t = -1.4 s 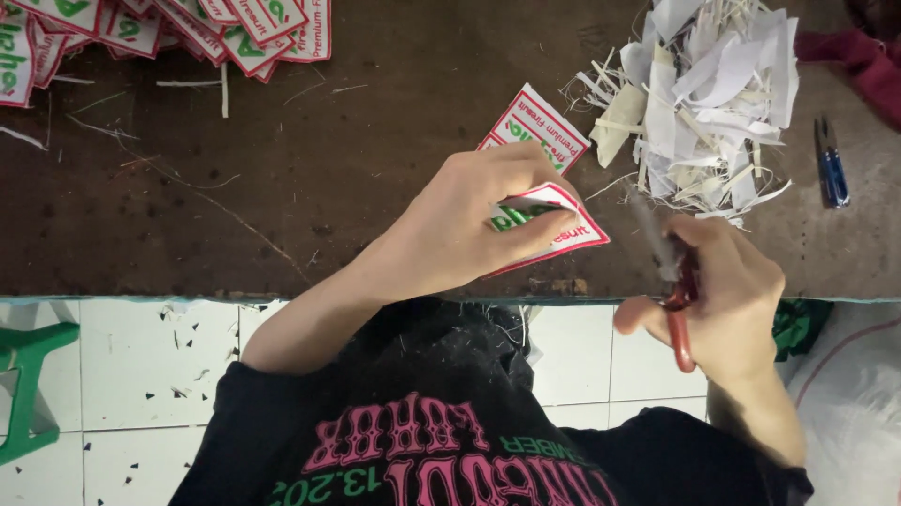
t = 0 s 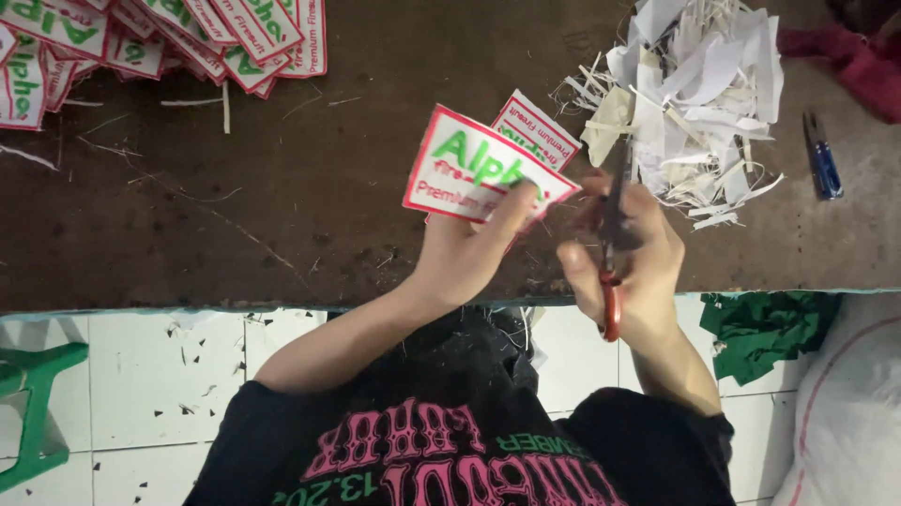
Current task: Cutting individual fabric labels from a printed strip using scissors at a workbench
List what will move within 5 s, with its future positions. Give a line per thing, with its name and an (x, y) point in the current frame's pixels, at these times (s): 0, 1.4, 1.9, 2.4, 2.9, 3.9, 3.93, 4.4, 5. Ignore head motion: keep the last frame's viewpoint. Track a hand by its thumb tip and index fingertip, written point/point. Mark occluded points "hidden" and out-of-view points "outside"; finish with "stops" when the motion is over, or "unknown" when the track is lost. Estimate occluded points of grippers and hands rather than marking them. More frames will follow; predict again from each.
red-handled scissors: (612, 236) (616, 212) stops
single Alpha fabric label: (481, 174) (486, 152) (475, 152) (478, 140) (469, 141) (477, 145) (480, 142) (479, 142) (482, 160)
left hand: (535, 212)/(528, 168) (539, 183)/(544, 185) (532, 177)/(537, 182) (547, 165)/(567, 151) (546, 162)/(570, 150) (535, 178)/(529, 178) (530, 174)/(520, 178) (533, 163)/(512, 187) (531, 176)/(517, 203)
right hand: (562, 242)/(593, 187) (563, 277)/(627, 175) (560, 278)/(627, 182) (560, 271)/(622, 169) (561, 251)/(620, 167) (572, 274)/(621, 188) (572, 273)/(624, 189) (575, 278)/(623, 182) (571, 282)/(615, 180)

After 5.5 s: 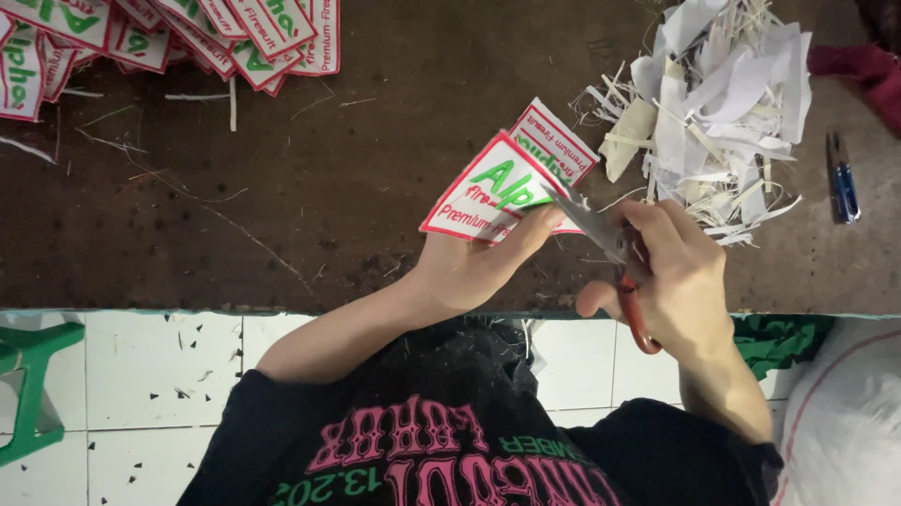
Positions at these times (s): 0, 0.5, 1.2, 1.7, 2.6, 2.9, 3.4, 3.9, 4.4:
single Alpha fabric label: (498, 194) (498, 190) (502, 192) (511, 212) (509, 211) (511, 215) (516, 212) (528, 228) (524, 227)
left hand: (552, 219)/(558, 205) (551, 215)/(548, 216) (543, 220)/(533, 217) (550, 227)/(556, 216) (544, 229)/(546, 224) (557, 238)/(553, 225) (540, 214)/(543, 219) (550, 228)/(560, 218) (533, 219)/(539, 215)
right hand: (575, 310)/(619, 217) (574, 317)/(618, 205) (558, 275)/(631, 210) (567, 326)/(615, 213) (560, 320)/(611, 204) (560, 317)/(606, 213) (564, 265)/(612, 203) (561, 315)/(608, 211) (555, 288)/(615, 215)

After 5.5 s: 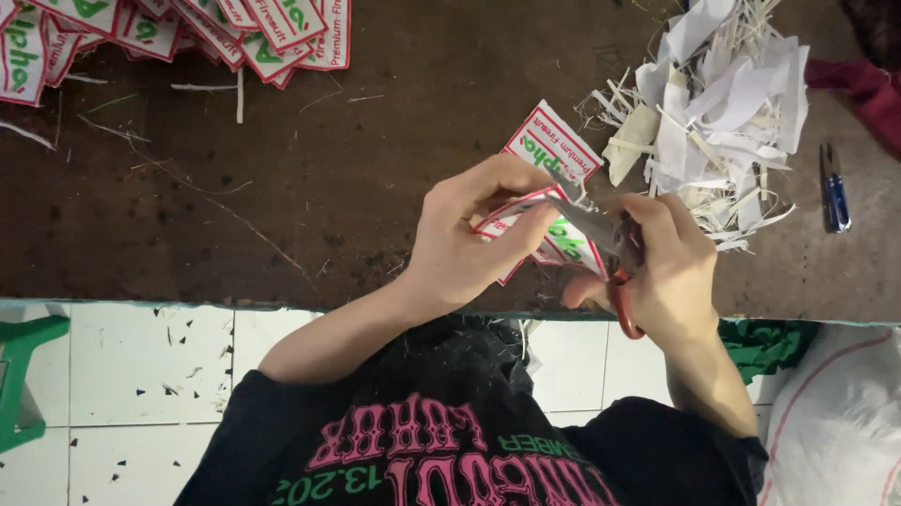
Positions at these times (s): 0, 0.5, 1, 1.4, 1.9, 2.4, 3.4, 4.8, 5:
red-handled scissors: (612, 239) (610, 243) (699, 215) (675, 221) (695, 222) (683, 228) (580, 243) (633, 251) (625, 243)
single Alpha fabric label: (542, 225) (552, 229) (546, 196) (415, 131) (282, 18) stops
strip of Alpha labels: (546, 152) (546, 152) (546, 152) (546, 152) (546, 152) (575, 184) (650, 118) (720, 35) (739, 47)
left hand: (549, 217)/(553, 206) (557, 216)/(554, 213) (509, 172)/(499, 155) (383, 129)/(367, 94) (504, 209)/(460, 167) (499, 228)/(452, 195) (572, 146)/(586, 154) (576, 108)/(592, 98) (575, 116)/(590, 135)
right hand: (552, 288)/(617, 207) (550, 288)/(606, 218) (708, 236)/(667, 199) (724, 231)/(629, 212) (724, 221)/(659, 200) (703, 226)/(643, 212) (584, 246)/(522, 237) (677, 301)/(574, 245) (656, 290)/(572, 246)

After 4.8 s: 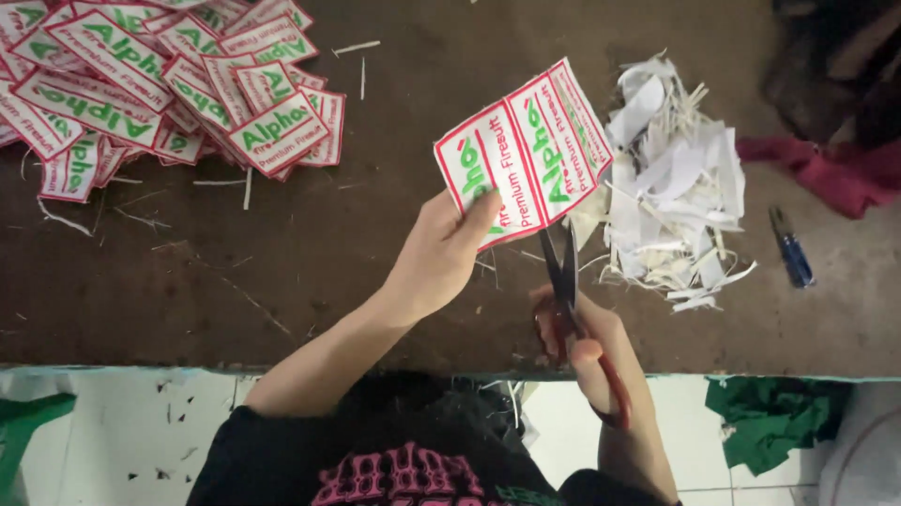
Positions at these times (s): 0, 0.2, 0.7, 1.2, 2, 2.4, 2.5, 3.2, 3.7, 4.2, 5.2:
red-handled scissors: (567, 312) (561, 305) (557, 299) (549, 291) (536, 308) (536, 306) (537, 307) (530, 303) (530, 299) (531, 304) (524, 299)
strip of Alpha labels: (525, 157) (525, 166) (531, 164) (524, 164) (498, 179) (494, 182) (495, 182) (506, 190) (515, 204) (541, 219) (520, 228)
left hand: (496, 197)/(518, 187) (498, 202)/(518, 216) (496, 197)/(518, 213) (516, 209)/(525, 199) (513, 228)/(509, 200) (508, 227)/(504, 200) (508, 229)/(504, 202) (508, 239)/(508, 220) (514, 245)/(511, 227) (519, 261)/(519, 240) (501, 232)/(493, 231)
right hand: (595, 353)/(526, 309) (579, 345)/(524, 310) (579, 343)/(516, 307) (550, 338)/(515, 306) (536, 329)/(509, 333) (543, 335)/(516, 340) (547, 336)/(518, 340) (541, 333)/(512, 336) (543, 339)/(515, 339) (545, 338)/(513, 342) (530, 335)/(504, 342)

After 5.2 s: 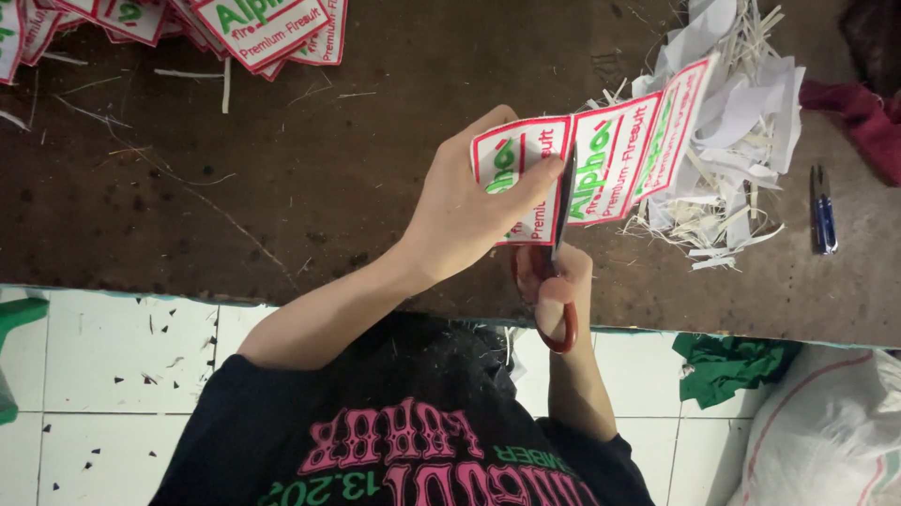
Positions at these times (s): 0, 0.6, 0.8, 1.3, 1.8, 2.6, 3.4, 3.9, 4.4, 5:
red-handled scissors: (556, 246) (560, 248) (556, 249) (556, 245) (555, 241) (572, 227) (555, 231) (558, 232) (555, 231) (584, 233)
strip of Alpha labels: (598, 166) (609, 183) (595, 175) (607, 187) stops
single Alpha fabric label: hidden hidden hidden hidden hidden (493, 186) (511, 199) (517, 205) (515, 204) (520, 194)
left hand: (553, 167)/(538, 164) (561, 185)/(550, 178) (564, 165)/(546, 177) (560, 171)/(531, 187) (559, 180)/(536, 192) (523, 143)/(517, 140) (541, 168)/(530, 170) (552, 171)/(543, 180) (548, 177)/(545, 167) (541, 164)/(539, 151)
right hand: (565, 289)/(523, 288) (556, 287)/(526, 294) (553, 276)/(526, 280) (558, 284)/(521, 274) (559, 282)/(521, 270) (589, 235)/(518, 262) (534, 276)/(558, 260) (530, 272)/(558, 250) (519, 289)/(555, 244) (541, 229)/(538, 251)

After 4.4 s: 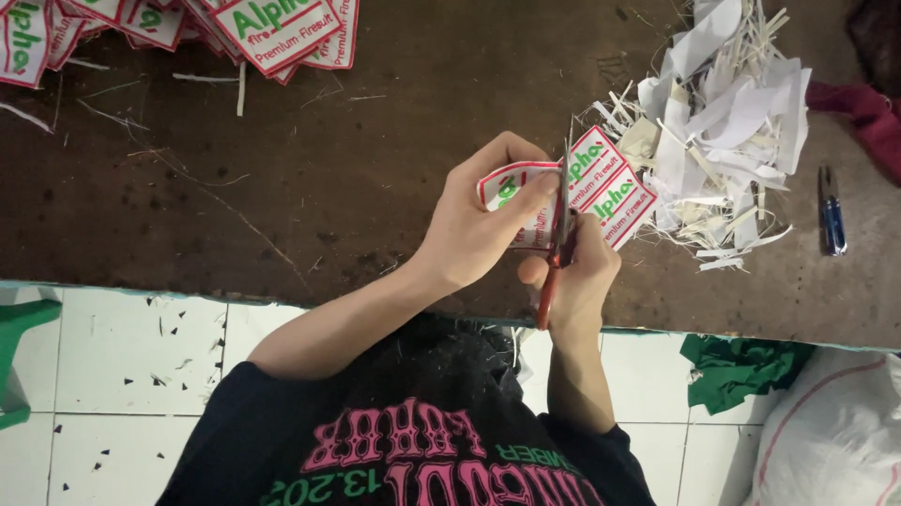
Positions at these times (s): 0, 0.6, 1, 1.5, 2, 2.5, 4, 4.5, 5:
red-handled scissors: (560, 232) (589, 233) (669, 242) (608, 273) (597, 251) (602, 243) (602, 243) (595, 241) (594, 243)
single Alpha fabric label: (521, 204) (526, 194) (571, 264) (495, 132) (474, 131) (493, 149) (499, 152) (499, 162) (510, 183)
left hand: (552, 177)/(550, 167) (546, 164)/(544, 152) (526, 263)/(530, 246) (536, 180)/(536, 197) (537, 173)/(542, 164) (553, 198)/(551, 194) (542, 193)/(537, 174) (541, 204)/(534, 176) (557, 215)/(551, 192)
right hand: (525, 289)/(560, 246) (546, 229)/(543, 251) (592, 237)/(610, 238) (572, 280)/(579, 266) (554, 279)/(619, 239) (555, 286)/(618, 245) (549, 279)/(612, 251) (544, 285)/(600, 247) (542, 283)/(603, 258)

